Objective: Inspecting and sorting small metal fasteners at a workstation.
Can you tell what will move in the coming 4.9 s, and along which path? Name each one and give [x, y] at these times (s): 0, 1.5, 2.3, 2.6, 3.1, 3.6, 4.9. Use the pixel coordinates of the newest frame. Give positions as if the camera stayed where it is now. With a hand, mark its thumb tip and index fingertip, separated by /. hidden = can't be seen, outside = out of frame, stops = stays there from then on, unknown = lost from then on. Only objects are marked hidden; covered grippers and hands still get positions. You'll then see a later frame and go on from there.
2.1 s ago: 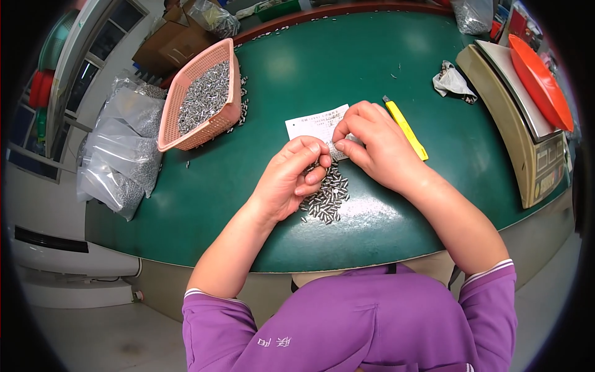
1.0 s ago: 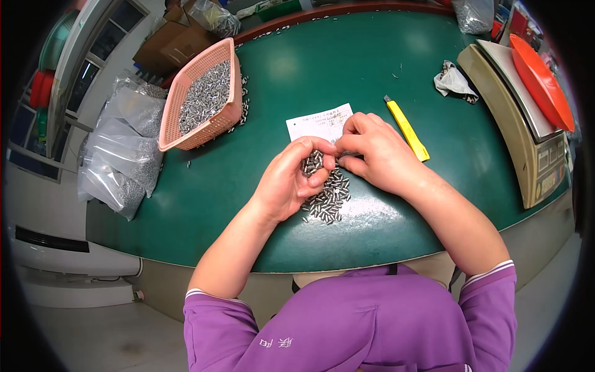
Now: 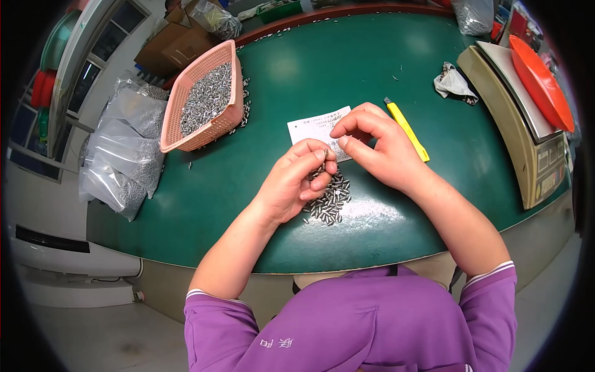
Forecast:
left hand: [321, 150]/[328, 153] [311, 142]/[320, 150] [315, 149]/[328, 157] [307, 141]/[324, 149] [318, 148]/[324, 149] [326, 155]/[329, 153] [310, 140]/[319, 148]
right hand: [345, 142]/[340, 135] [350, 166]/[350, 159] [351, 148]/[344, 140] [351, 166]/[344, 161] [347, 157]/[343, 150] [345, 148]/[338, 143] [345, 160]/[347, 153]

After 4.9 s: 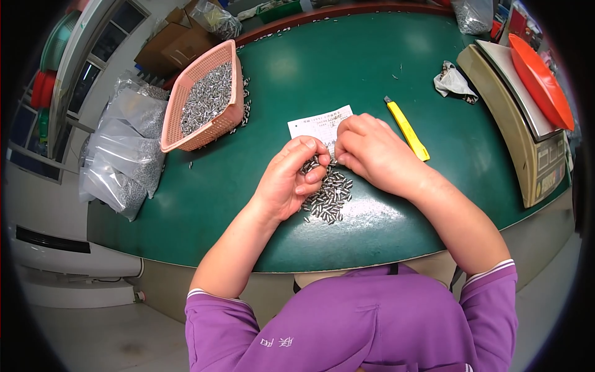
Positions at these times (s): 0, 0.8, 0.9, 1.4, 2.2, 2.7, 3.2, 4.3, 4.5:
handful of small metal fasteners: [311, 165] [313, 168] [311, 167] [311, 170] [255, 132] [174, 109] hidden hidden hidden
left hand: [310, 140]/[319, 147] [315, 147]/[323, 154] [312, 147]/[322, 154] [317, 146]/[321, 151] [242, 121]/[257, 116] [158, 106]/[168, 101] [207, 79]/[214, 86] [227, 91]/[232, 83] [278, 100]/[283, 89]
right hand: [344, 159]/[347, 152] [346, 141]/[340, 136] [346, 142]/[339, 136] [345, 144]/[340, 137] [343, 144]/[337, 139] [342, 147]/[338, 141] [344, 143]/[340, 138] [353, 152]/[348, 148] [354, 173]/[350, 167]

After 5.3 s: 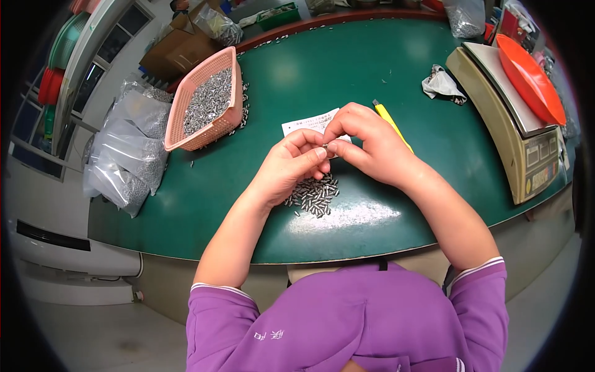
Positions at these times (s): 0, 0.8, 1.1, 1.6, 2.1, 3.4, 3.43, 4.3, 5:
white paper slip: [310, 126] [310, 126] [310, 126] [310, 126] [310, 126] [312, 136] [311, 136] [305, 140] [299, 143]
left hand: [323, 148]/[325, 143] [315, 141]/[327, 144] [314, 138]/[321, 140] [292, 127]/[294, 123] [293, 149]/[298, 145] [266, 163]/[266, 158] [267, 163]/[267, 158] [285, 150]/[284, 148] [265, 185]/[270, 175]
right hand: [334, 146]/[334, 139] [340, 130]/[335, 123] [342, 129]/[336, 122] [341, 152]/[323, 147] [331, 152]/[316, 143] [342, 139]/[339, 120] [341, 140]/[338, 122] [327, 148]/[323, 128] [374, 157]/[367, 147]

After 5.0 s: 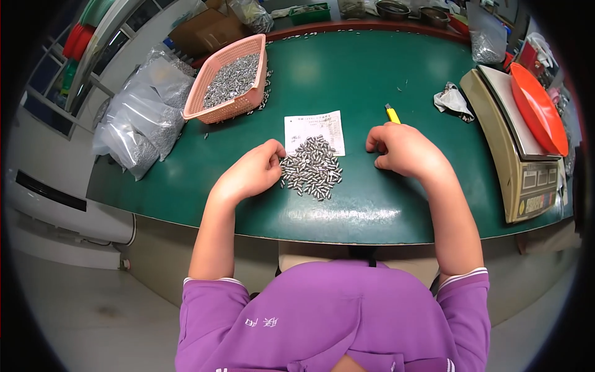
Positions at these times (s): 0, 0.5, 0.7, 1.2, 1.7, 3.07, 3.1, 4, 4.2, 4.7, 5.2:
left hand: [274, 165]/[280, 157] [274, 160]/[275, 154] [282, 159]/[282, 154] [296, 147]/[296, 143] [276, 167]/[278, 159] [296, 153]/[295, 144] [297, 153]/[295, 144] [303, 180]/[298, 154] [301, 173]/[294, 150] [283, 185]/[276, 169] [296, 171]/[292, 156]
right hand: [380, 156]/[375, 146] [356, 148]/[354, 143] [342, 140]/[335, 133] [342, 142]/[336, 135] [343, 144]/[335, 136] [348, 145]/[340, 136] [348, 146]/[339, 136] [338, 177]/[335, 152] [338, 169]/[335, 147] [349, 190]/[345, 170] [345, 175]/[344, 166]

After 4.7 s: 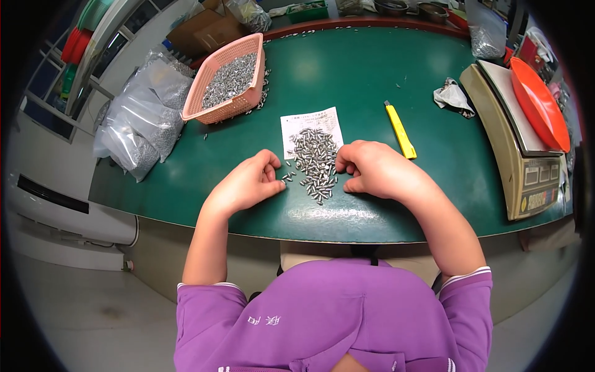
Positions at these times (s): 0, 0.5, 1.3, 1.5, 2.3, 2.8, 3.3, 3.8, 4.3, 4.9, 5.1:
pile of small metal fasteners: [314, 161] [314, 163] [322, 176] stops
left hand: [281, 185]/[275, 169] [295, 171]/[290, 155] [295, 107]/[300, 106] [291, 106]/[299, 107] [295, 106]/[306, 107] [298, 108]/[306, 111] [328, 145]/[333, 144] [323, 137]/[331, 145] [321, 136]/[330, 142] [317, 131]/[326, 135] [312, 131]/[327, 132]
right hand: [348, 188]/[344, 168] [344, 173]/[343, 164] [324, 206]/[326, 201] [327, 202]/[329, 196] [345, 185]/[344, 179] [374, 179]/[370, 171] [339, 144]/[334, 137] [352, 133]/[348, 123] [354, 140]/[349, 130] [349, 156]/[348, 151] [347, 153]/[348, 148]

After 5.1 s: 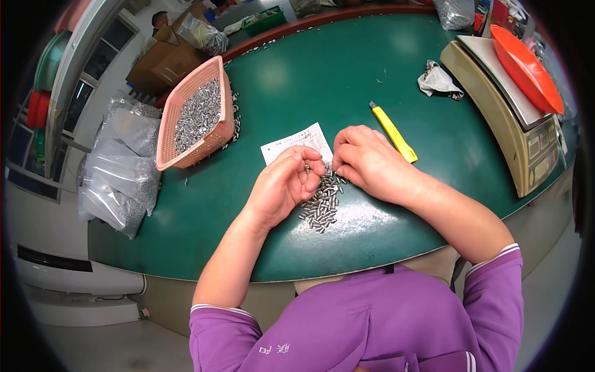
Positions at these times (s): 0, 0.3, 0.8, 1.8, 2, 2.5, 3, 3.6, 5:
single metal fastener: hidden [330, 159] [317, 162] hidden hidden hidden hidden hidden hidden
single metal fastener: hidden hidden hidden hidden [339, 173] [334, 167] [327, 167] hidden hidden
left hand: [300, 156]/[316, 153] [310, 163]/[323, 159] [312, 161]/[319, 166] [307, 161]/[319, 160] [312, 164]/[320, 161] [315, 167]/[321, 163] [320, 168]/[324, 167] [306, 156]/[321, 161] [305, 157]/[319, 160]
right hand: [342, 170]/[343, 164] [339, 158]/[340, 151] [348, 164]/[343, 157] [349, 175]/[347, 169] [349, 171]/[348, 165] [345, 168]/[343, 162] [340, 161]/[333, 155] [349, 179]/[346, 172] [343, 171]/[344, 165]

